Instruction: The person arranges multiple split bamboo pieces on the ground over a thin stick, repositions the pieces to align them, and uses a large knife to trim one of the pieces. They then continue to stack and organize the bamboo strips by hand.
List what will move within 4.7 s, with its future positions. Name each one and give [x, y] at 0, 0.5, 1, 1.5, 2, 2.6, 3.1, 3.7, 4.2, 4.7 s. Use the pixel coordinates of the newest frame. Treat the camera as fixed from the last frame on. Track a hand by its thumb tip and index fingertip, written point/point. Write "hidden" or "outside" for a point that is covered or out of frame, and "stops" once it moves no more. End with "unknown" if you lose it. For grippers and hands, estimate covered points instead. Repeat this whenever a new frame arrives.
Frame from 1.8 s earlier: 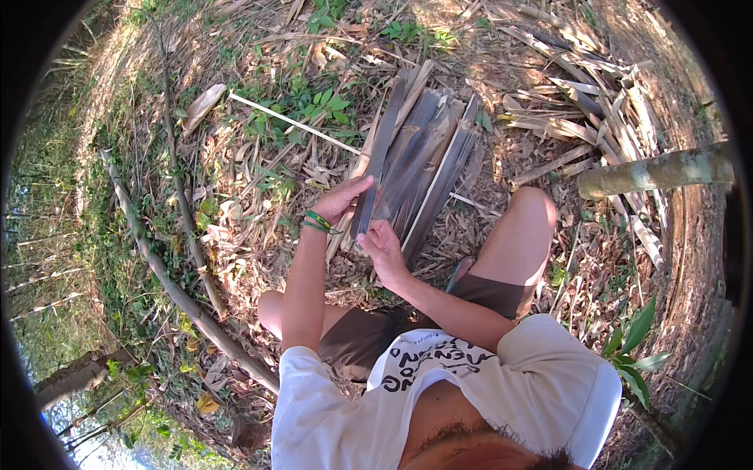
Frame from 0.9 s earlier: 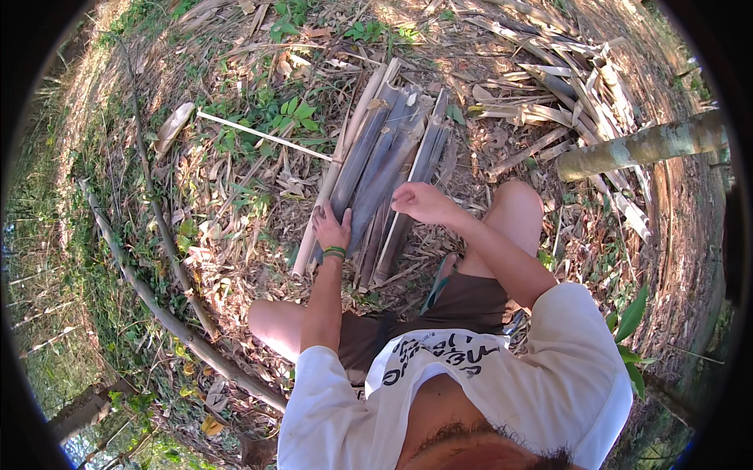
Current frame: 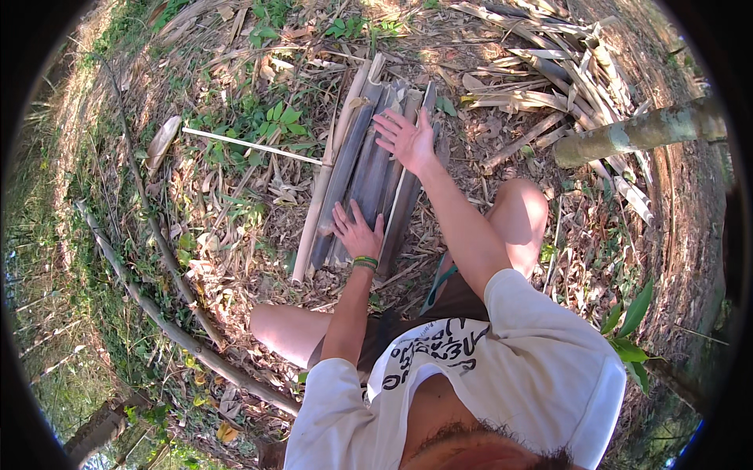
gray split bamboo piece: hidden [559, 72] [559, 72] [559, 72] [565, 75] [483, 31] [394, 132] [375, 152] [367, 150] [367, 150]
left hand: [381, 217]/[353, 200] [407, 215]/[367, 178] [393, 224]/[356, 187] [386, 232]/[346, 199] [391, 232]/[350, 203] [396, 223]/[358, 188] [313, 206]/[312, 196] [362, 220]/[341, 196] [407, 197]/[363, 161] [395, 211]/[350, 175]
right hand: [422, 107]/[386, 110] [428, 63]/[412, 76] [530, 106]/[538, 113] [535, 61]/[534, 67] [551, 69]/[548, 74] [431, 21]/[432, 22] [351, 224]/[350, 209] [351, 248]/[356, 243] [445, 109]/[442, 107] [508, 72]/[515, 75]

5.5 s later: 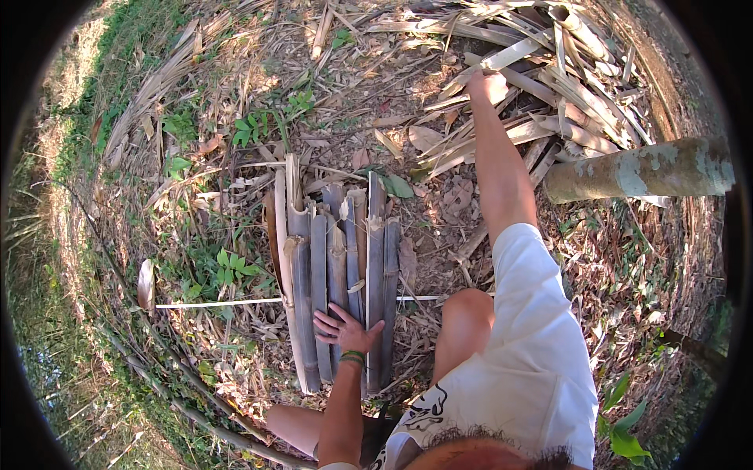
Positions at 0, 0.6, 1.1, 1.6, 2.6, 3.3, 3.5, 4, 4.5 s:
long gray bamboo piece with pale inside: [508, 55] [536, 87] [419, 337] [357, 307] [311, 321] [301, 290] [303, 281] stops
large knife: hidden hidden hidden hidden hidden [522, 379] [520, 375] [527, 380] [562, 292]
right hand: [475, 70]/[478, 72] [475, 121]/[473, 125] [420, 346]/[443, 324] [366, 346]/[379, 329] [324, 364]/[330, 340] [500, 392]/[509, 391] [487, 395]/[499, 392] [502, 384]/[511, 383] [562, 306]/[572, 306]

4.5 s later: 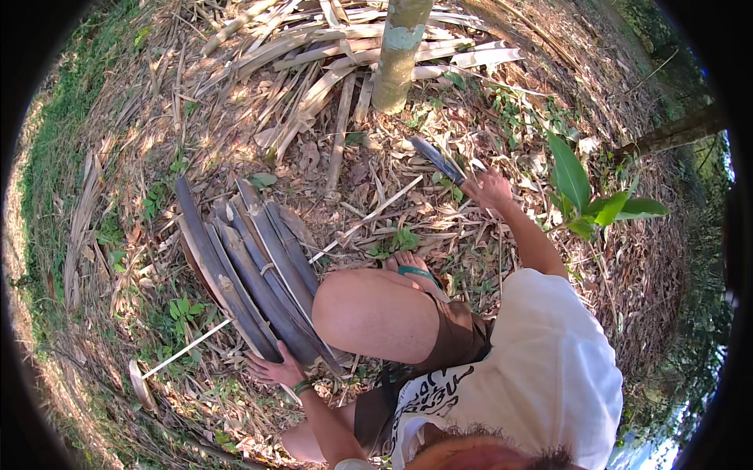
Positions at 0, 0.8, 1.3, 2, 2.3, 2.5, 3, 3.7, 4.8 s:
large knife: [445, 166] [429, 163] stops
dark bamboo piece with pale inside: [485, 58] [482, 61] [449, 77] [333, 162] [237, 226] [192, 295] [215, 304] stops
rough brown wooden stick: [340, 132] [340, 132] [340, 132] [340, 132] [340, 132] [340, 132] [340, 132] [296, 223] [223, 267]
left hand: [278, 342]/[245, 354] [183, 399]/[168, 409] [143, 341]/[118, 343] [340, 226]/[310, 211] [273, 289]/[242, 288] [242, 341]/[219, 348] [247, 349]/[228, 348] [302, 263]/[286, 262] [276, 344]/[274, 349]
right hand: [466, 182]/[479, 177] [448, 63]/[459, 65] [448, 94]/[446, 94] [327, 279]/[315, 259] [324, 288]/[318, 283] [326, 246]/[323, 243] [334, 148]/[344, 152] [317, 295]/[316, 289] [484, 218]/[488, 199]

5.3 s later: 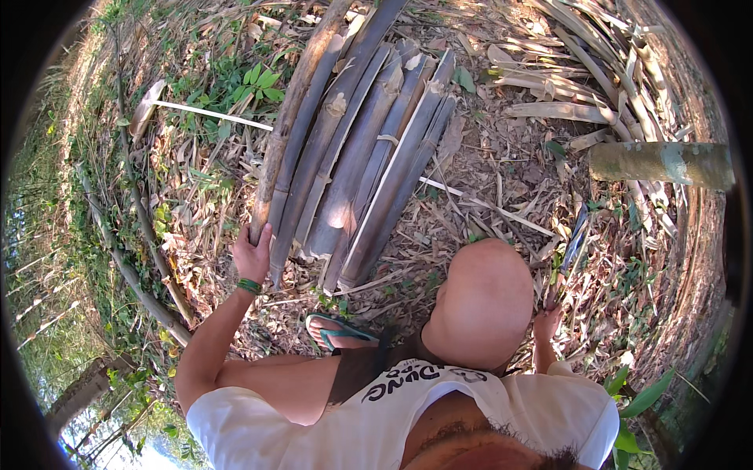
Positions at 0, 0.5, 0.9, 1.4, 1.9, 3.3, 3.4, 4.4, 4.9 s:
rough brown wooden stick: [289, 112] [310, 107] [265, 259] stops
tan bamboo strip: hidden hidden hidden hidden [572, 67] [317, 83] [309, 96] stops
pale beige bamboo piece: [559, 112] [559, 112] [559, 112] [559, 112] [559, 112] [559, 112] [559, 112] [434, 145] [451, 121]
left hand: [270, 226]/[260, 231] [278, 230]/[259, 216] [310, 229]/[289, 192] [317, 183]/[291, 155] [274, 180]/[255, 167] [318, 177]/[287, 155] [324, 176]/[295, 152] [393, 197]/[373, 165] [352, 196]/[342, 196]
right hand: [542, 312]/[561, 302] [543, 308]/[564, 300] [559, 243]/[577, 228] [610, 122]/[613, 112] [558, 60]/[561, 36] [514, 108]/[514, 98] [539, 112]/[538, 100] [417, 163]/[407, 148] [568, 91]/[562, 91]

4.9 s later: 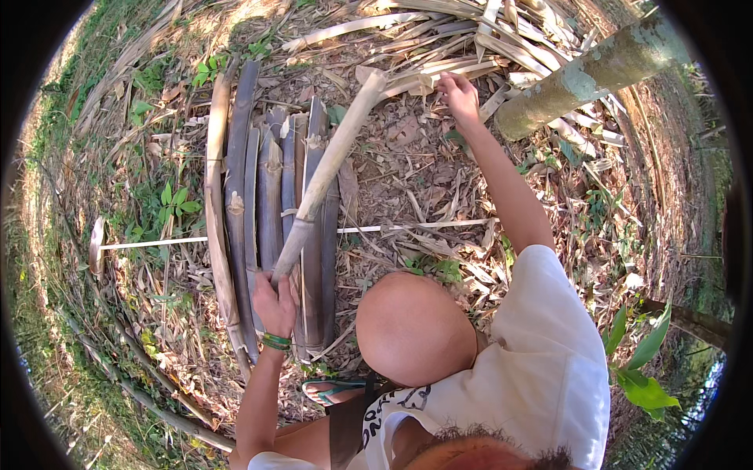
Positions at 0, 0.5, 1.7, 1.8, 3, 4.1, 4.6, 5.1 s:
pale beige bamboo piece: [328, 174] [241, 205] [277, 193] stops
long pale cracked bamboo section: hidden hidden [405, 108] [330, 132] [250, 236] [227, 202] [225, 194] [223, 194]
left hand: [281, 276]/[273, 279] [251, 318]/[239, 326] [238, 223]/[206, 210] [298, 188]/[258, 174] [233, 264]/[222, 265] [247, 263]/[222, 251] [254, 262]/[221, 249] [249, 267]/[208, 260]
right hand: [441, 74]/[439, 76] [525, 45]/[514, 66] [370, 130]/[393, 115] [317, 203]/[334, 171] [274, 290]/[281, 252] [251, 312]/[272, 312] [437, 78]/[437, 87] [426, 69]/[435, 79]

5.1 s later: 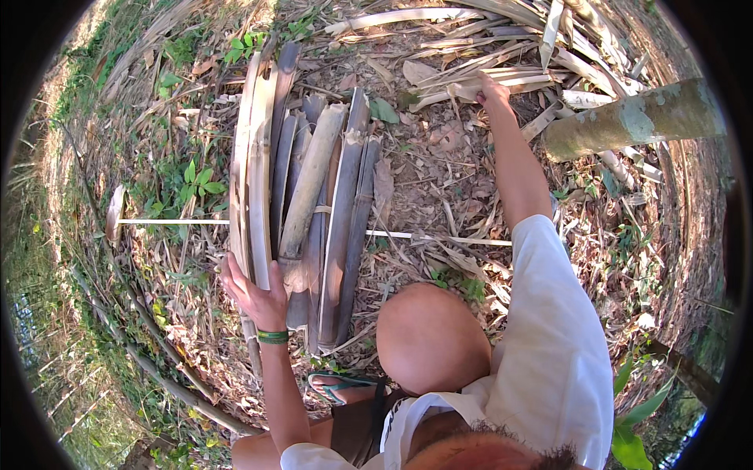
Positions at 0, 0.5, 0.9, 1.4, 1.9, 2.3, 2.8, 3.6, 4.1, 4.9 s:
long pale cracked bamboo section: [252, 182] [240, 279] stops
wide tan bamboo piece: hidden hidden hidden [597, 83] [506, 100] [334, 126] [303, 152] [227, 168] [356, 161] [288, 172]
narrow tan bamboo piece: hidden hidden hidden hidden hidden hidden hidden [392, 94] [497, 44] [328, 186]
left hand: [273, 261]/[230, 251] [319, 233]/[281, 204] [283, 232]/[249, 209] [230, 263]/[200, 243] [289, 220]/[238, 182] [381, 218]/[340, 204] [345, 221]/[314, 221] [231, 274]/[209, 261] [347, 276]/[312, 264] [309, 270]/[273, 266]
right hand: [477, 71]/[485, 83] [514, 73]/[512, 85] [569, 61]/[565, 77] [566, 59]/[567, 65] [444, 115]/[452, 109] [355, 260]/[375, 220] [341, 285]/[337, 238] [442, 204]/[452, 168] [451, 112]/[464, 104] [339, 303]/[338, 266]

